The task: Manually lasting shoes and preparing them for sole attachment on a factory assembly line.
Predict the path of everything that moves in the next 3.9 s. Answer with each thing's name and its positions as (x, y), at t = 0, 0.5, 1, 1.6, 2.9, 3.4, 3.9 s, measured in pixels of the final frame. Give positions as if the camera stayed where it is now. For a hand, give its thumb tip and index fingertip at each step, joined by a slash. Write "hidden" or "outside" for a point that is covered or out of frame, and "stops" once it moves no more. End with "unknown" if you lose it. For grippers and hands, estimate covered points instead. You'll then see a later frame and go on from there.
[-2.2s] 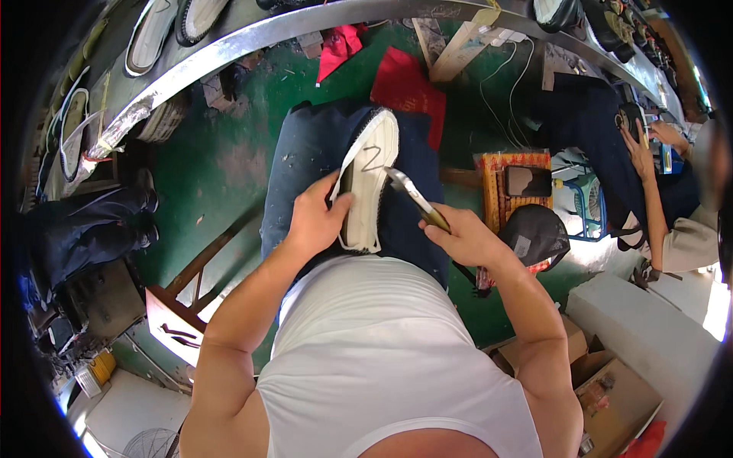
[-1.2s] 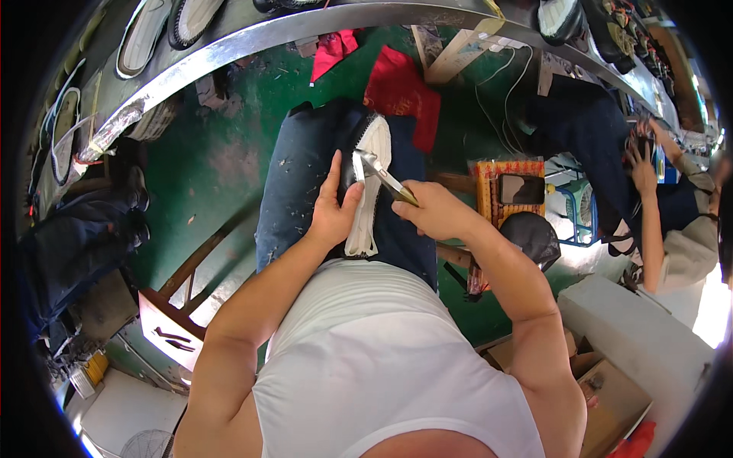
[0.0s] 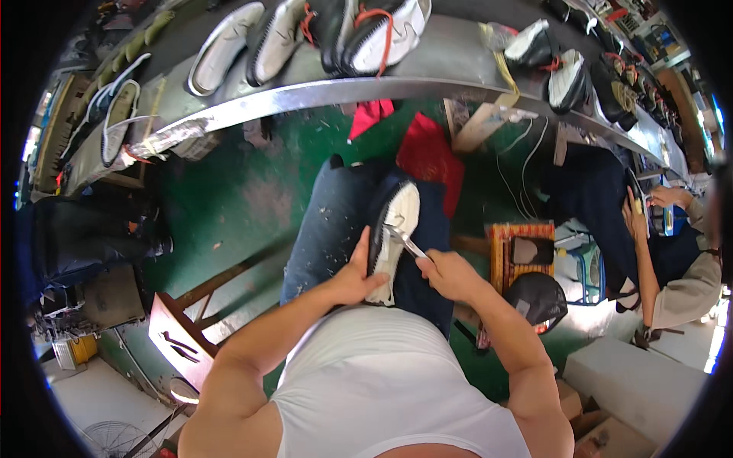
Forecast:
metal lasting pliers: (408, 244) (439, 235) (441, 220) (438, 227) (446, 240) (414, 240) (396, 226)
black shoe with white insole: (392, 238) (389, 17) outside outside hidden hidden hidden
black shoe with white insole: (223, 48) (223, 48) (217, 46) (209, 43) (396, 234) (382, 245) (378, 242)
left hand: (383, 275)/(364, 226) (364, 27)/(352, 1) outside (226, 11)/(205, 14) (409, 210)/(400, 158) (379, 215)/(379, 181) (371, 200)/(373, 178)
right hand: (419, 261)/(428, 268) (447, 241)/(430, 256) (451, 224)/(432, 243) (448, 232)/(430, 250) (440, 275)/(438, 269) (416, 271)/(411, 272) (412, 256)/(421, 252)

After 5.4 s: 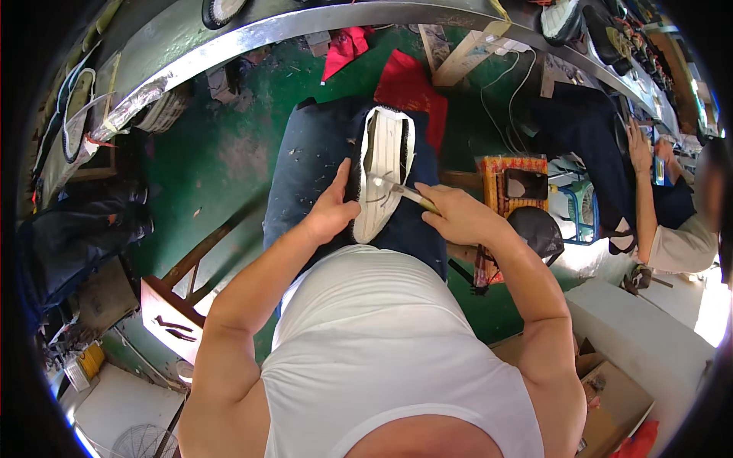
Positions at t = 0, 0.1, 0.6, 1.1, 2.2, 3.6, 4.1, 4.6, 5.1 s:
metal lasting pliers: (404, 192) (397, 193) (397, 188) (408, 140) (401, 194) (422, 184) (396, 183) (425, 160) (431, 129)
black shoe with white insole: (381, 174) (382, 175) (382, 165) (376, 169) (379, 179) (379, 177) (378, 182) outside outside
left hand: (357, 208)/(348, 161) (356, 211)/(347, 166) (351, 166)/(348, 150) (371, 180)/(373, 147) (354, 194)/(350, 187) (364, 181)/(374, 150) (368, 215)/(349, 173) outside outside
right hand: (426, 215)/(419, 184) (424, 208)/(422, 182) (421, 210)/(422, 191) (418, 162)/(423, 154) (424, 222)/(418, 203) (424, 201)/(421, 209) (406, 202)/(420, 201) (430, 169)/(416, 185) (439, 133)/(421, 149)

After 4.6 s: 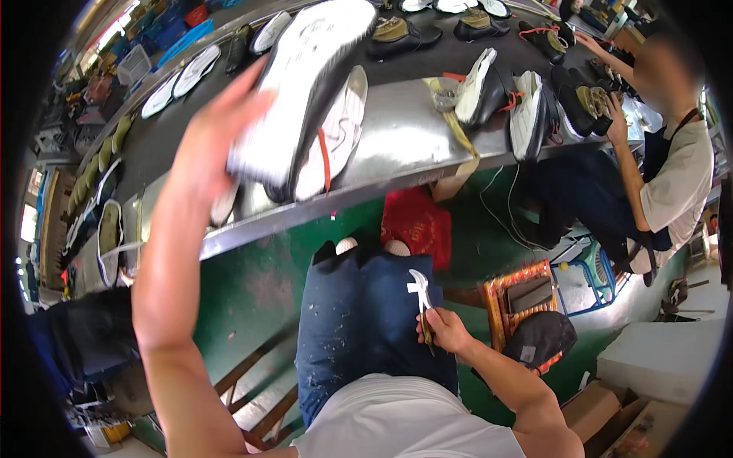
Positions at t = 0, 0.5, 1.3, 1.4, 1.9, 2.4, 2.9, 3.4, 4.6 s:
metal lasting pliers: (423, 300) (426, 266) (428, 281) (427, 278) (418, 272) (410, 296) (412, 303) (418, 312) (372, 335)
black shoe with white insole: (300, 92) (336, 36) (335, 42) (335, 42) (335, 42) (335, 42) (335, 42) hidden hidden
black shoe with white insole: (223, 204) (223, 204) (223, 204) (223, 204) (223, 204) (207, 163) (343, 317) (368, 323) (344, 349)
black shoe with white insole: hidden (297, 23) (293, 29) (286, 25) (148, 172) (143, 225) stops
black shoe with white insole: (271, 32) (271, 32) (270, 26) (261, 20) (119, 175) (123, 242) stops
left hand: (274, 93)/(272, 69) (315, 61)/(333, 47) (284, 36)/(261, 49) (272, 30)/(253, 45) (127, 200)/(121, 211) (205, 167)/(201, 173) (344, 343)/(327, 323) (378, 274)/(375, 263) (322, 328)/(326, 299)
right hand: (428, 309)/(419, 323) (433, 270)/(419, 288) (427, 257)/(419, 267) (431, 253)/(422, 270) (427, 275)/(417, 293) (416, 299)/(406, 314) (418, 304)/(407, 319) (420, 341)/(416, 334) (388, 353)/(389, 339)

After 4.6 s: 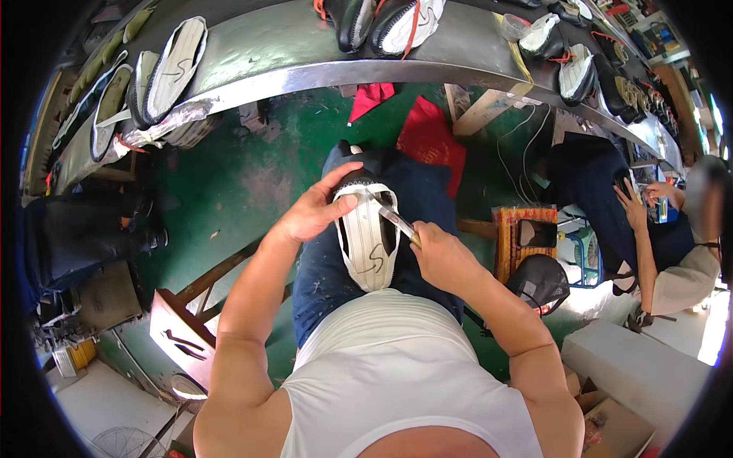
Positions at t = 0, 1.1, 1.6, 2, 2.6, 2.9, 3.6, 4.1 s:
metal lasting pliers: (400, 223) (443, 204) (414, 240) (409, 230) (430, 206) (418, 195) (408, 254) (469, 222)
black shoe with white insole: (366, 232) (401, 223) (408, 226) (397, 214) (402, 219) (403, 220) (406, 218) (400, 204)
left hand: (358, 197)/(366, 170) (377, 241)/(391, 200) (377, 218)/(388, 211) (364, 201)/(366, 199) (393, 222)/(395, 191) (391, 237)/(384, 202) (390, 257)/(372, 217) (414, 171)/(395, 132)
right hand: (413, 246)/(416, 231) (433, 235)/(442, 225) (444, 258)/(443, 242) (431, 256)/(432, 242) (440, 232)/(448, 235) (426, 213)/(436, 216) (411, 265)/(424, 261) (462, 242)/(455, 243)

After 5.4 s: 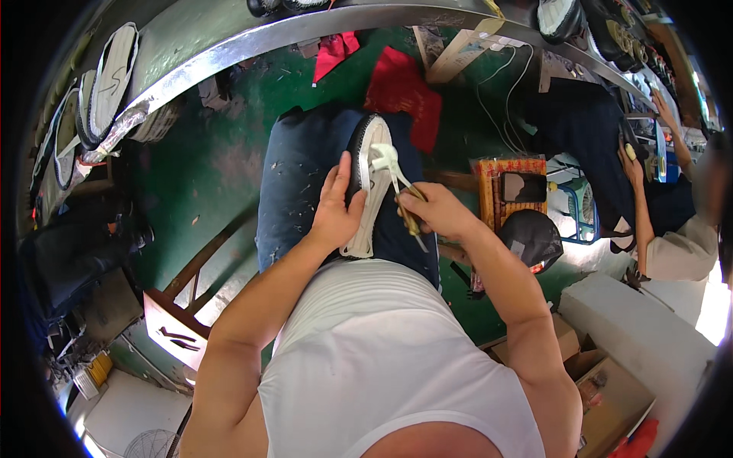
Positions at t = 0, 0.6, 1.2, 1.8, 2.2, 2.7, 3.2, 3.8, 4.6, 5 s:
metal lasting pliers: (399, 183) (385, 157) (377, 167) (414, 187) (408, 167) (414, 155) (415, 180) (374, 191) (383, 168) (400, 143)
black shoe with white insole: (366, 187) (368, 189) (364, 188) (200, 149) outside outside stops
black shoe with white insole: (112, 78) (112, 78) (112, 78) (112, 78) (112, 78) (117, 98) (157, 116) (345, 199) (358, 187) (366, 190)
left hand: (362, 194)/(344, 152) (365, 195)/(345, 160) (352, 209)/(325, 188) (187, 198)/(179, 158) unknown
right hand: (400, 203)/(402, 204) (396, 178)/(409, 178) (391, 188)/(401, 194) (422, 194)/(413, 210) (418, 176)/(407, 193) (425, 159)/(415, 178) (414, 200)/(413, 204) (382, 233)/(373, 218) (393, 199)/(398, 191) (406, 171)/(412, 174)

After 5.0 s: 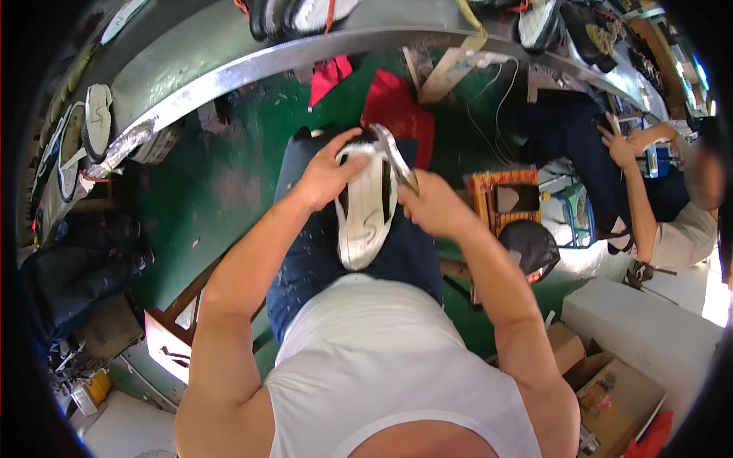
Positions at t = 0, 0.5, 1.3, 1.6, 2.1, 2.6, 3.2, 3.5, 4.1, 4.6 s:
metal lasting pliers: (395, 159) (394, 216) (379, 216) (387, 192) (376, 164) (434, 174) (392, 215) (391, 211) (378, 193) (391, 201)
black shoe with white insole: (364, 206) (368, 199) (367, 192) (372, 192) (364, 187) (347, 179) (366, 201) (375, 205) (363, 198) (366, 201)
left hand: (364, 158)/(362, 137) (349, 229)/(342, 178) (332, 196)/(331, 185) (356, 207)/(350, 177) (368, 219)/(367, 177) (316, 218)/(319, 142) (343, 209)/(338, 197) (350, 212)/(351, 205) (350, 199)/(336, 177) (355, 205)/(353, 169)
right hand: (402, 186)/(409, 189) (417, 241)/(415, 226) (403, 229)/(404, 212) (406, 210)/(409, 199) (387, 179)/(403, 175) (438, 187)/(423, 197) (410, 242)/(408, 230) (417, 236)/(423, 226) (403, 204)/(401, 186) (399, 216)/(392, 227)

